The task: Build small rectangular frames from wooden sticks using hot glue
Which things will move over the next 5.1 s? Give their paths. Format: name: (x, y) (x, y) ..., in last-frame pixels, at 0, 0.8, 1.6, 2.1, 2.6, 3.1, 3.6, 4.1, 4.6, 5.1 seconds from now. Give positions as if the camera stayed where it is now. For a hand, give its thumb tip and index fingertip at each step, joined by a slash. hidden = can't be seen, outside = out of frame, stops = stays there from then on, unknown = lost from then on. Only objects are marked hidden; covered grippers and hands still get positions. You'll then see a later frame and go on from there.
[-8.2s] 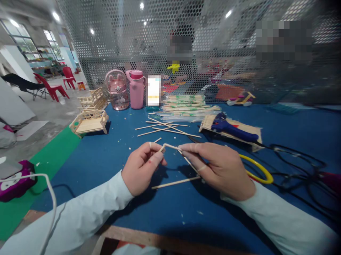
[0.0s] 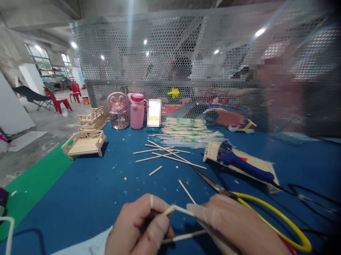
short wooden stick: (167, 212) (170, 212) (172, 217) (171, 214) (170, 213) (170, 211) (168, 212) (163, 199) (150, 210) (150, 208)
medium wooden stick: (185, 211) (186, 206) (188, 212) (187, 205) (187, 208) (188, 206) (185, 207) (179, 196) (164, 194) (168, 188)
left hand: (193, 214)/(194, 227) (196, 219)/(200, 221) (194, 223)/(204, 230) (195, 220)/(201, 224) (194, 219)/(199, 224) (193, 217)/(200, 224) (193, 215)/(198, 223) (189, 203)/(193, 208) (189, 201)/(187, 201) (186, 200)/(186, 201)
right hand: (224, 223)/(204, 211) (230, 213)/(211, 205) (227, 217)/(209, 211) (225, 210)/(213, 207) (226, 210)/(214, 214) (229, 211)/(213, 206) (226, 214)/(207, 204) (224, 202)/(205, 197) (216, 197)/(199, 196) (215, 194)/(200, 190)

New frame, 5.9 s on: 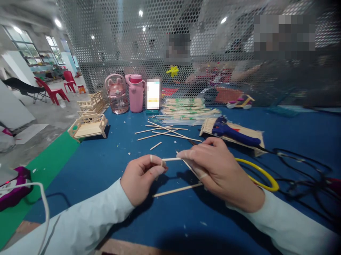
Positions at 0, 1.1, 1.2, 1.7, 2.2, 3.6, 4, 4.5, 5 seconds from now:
short wooden stick: (157, 176) (158, 167) (157, 167) (157, 169) (157, 171) (152, 172) (152, 172) (155, 171) (158, 172)
medium wooden stick: (173, 159) (171, 159) (171, 159) (171, 159) (171, 159) (170, 161) (170, 161) (170, 165) (176, 153)
left hand: (188, 168)/(189, 169) (191, 153)/(187, 150) (189, 152)/(186, 148) (191, 158)/(186, 151) (191, 159)/(187, 151) (193, 157)/(185, 149) (193, 157)/(187, 149) (195, 165)/(187, 156) (196, 164)/(190, 159)
right hand: (214, 159)/(201, 161) (213, 159)/(200, 162) (213, 160)/(199, 162) (213, 161)/(199, 163) (214, 160)/(200, 163) (213, 160)/(200, 162) (213, 159)/(200, 163) (207, 161)/(199, 166) (209, 154)/(201, 157)

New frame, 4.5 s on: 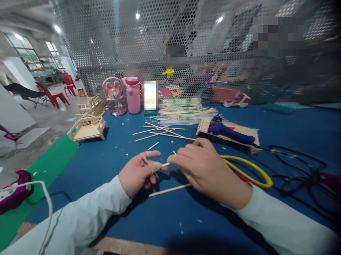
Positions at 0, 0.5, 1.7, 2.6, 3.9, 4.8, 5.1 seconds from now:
short wooden stick: (152, 171) (155, 172) (155, 164) (153, 154) (148, 173) stops
medium wooden stick: (166, 164) (172, 153) (211, 171) (176, 170) (159, 155) stops
medium wooden stick: (175, 153) (175, 153) (175, 153) (184, 169) (186, 185) stops
long wooden stick: (172, 189) (172, 189) (172, 189) (184, 187) (182, 191) stops
left hand: (190, 164)/(183, 156) (191, 163)/(186, 159) (183, 173)/(178, 177) (178, 160)/(174, 170) (172, 169)/(170, 159) (173, 168)/(169, 156) (173, 167)/(172, 158)
right hand: (202, 160)/(195, 165) (203, 153)/(196, 156) (228, 175)/(225, 165) (194, 173)/(197, 170) (186, 153)/(182, 157) (186, 155)/(176, 157) (187, 155)/(178, 157)

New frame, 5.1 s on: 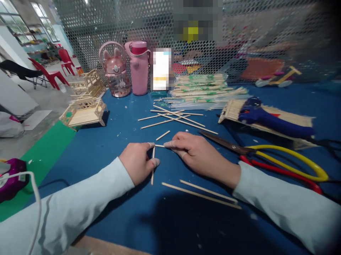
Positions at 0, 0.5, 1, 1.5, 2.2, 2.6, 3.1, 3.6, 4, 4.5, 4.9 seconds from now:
short wooden stick: (153, 166) (149, 160) (149, 162) (150, 163) (151, 165) (150, 164) (150, 164) (148, 163) (149, 164) (149, 163) (150, 148)
medium wooden stick: (161, 146) (173, 146) (175, 148) (156, 146) (156, 146) (155, 146) (155, 145) (154, 144) (158, 145) (162, 146) (173, 147)
left hand: (181, 159)/(179, 149) (182, 161)/(178, 144) (176, 153)/(178, 151) (176, 154)/(173, 136) (178, 156)/(182, 127) (176, 155)/(183, 127) (177, 156)/(184, 127) (176, 154)/(181, 125) (176, 154)/(182, 125) (174, 150)/(180, 126) (201, 189)/(193, 187)
right hand: (198, 146)/(187, 148) (210, 143)/(198, 136) (231, 184)/(232, 196) (189, 148)/(181, 149) (190, 148)/(182, 150) (189, 147)/(181, 149) (190, 147)/(182, 149) (190, 146)/(182, 148) (191, 146)/(184, 146) (195, 141)/(184, 138) (234, 187)/(233, 195)

